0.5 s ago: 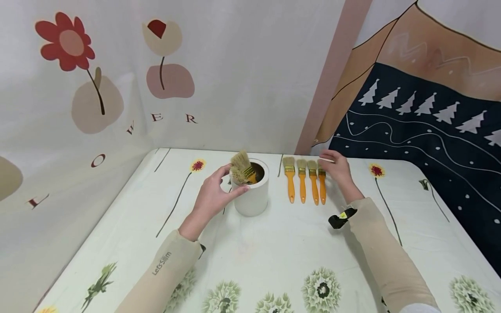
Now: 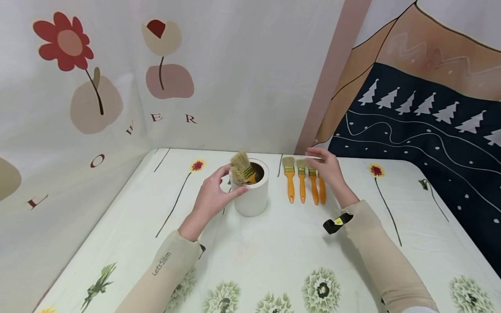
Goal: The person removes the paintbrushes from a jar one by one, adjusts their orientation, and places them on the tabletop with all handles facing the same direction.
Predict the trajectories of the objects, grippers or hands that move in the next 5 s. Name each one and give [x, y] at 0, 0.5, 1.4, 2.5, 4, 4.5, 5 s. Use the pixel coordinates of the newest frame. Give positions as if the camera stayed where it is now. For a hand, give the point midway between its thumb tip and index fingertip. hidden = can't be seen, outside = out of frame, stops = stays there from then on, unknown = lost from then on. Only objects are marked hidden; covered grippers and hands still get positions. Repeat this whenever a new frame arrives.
orange-handled paintbrush: [244, 177] [244, 177] [244, 177] [239, 174] [305, 135] [331, 155] [336, 172]
right hand: [301, 154] [282, 154] [243, 169] [234, 177] [316, 114] [336, 133] [340, 152]

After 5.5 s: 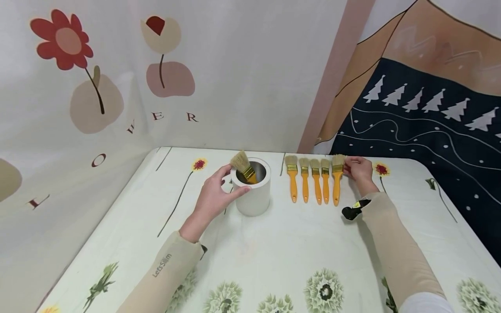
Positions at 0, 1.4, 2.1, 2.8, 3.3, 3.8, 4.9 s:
orange-handled paintbrush: [248, 173] [248, 173] [248, 173] [248, 173] [248, 173] [246, 175] [281, 136]
right hand: [341, 159] [339, 160] [306, 153] [262, 154] [236, 156] [237, 163] [284, 107]

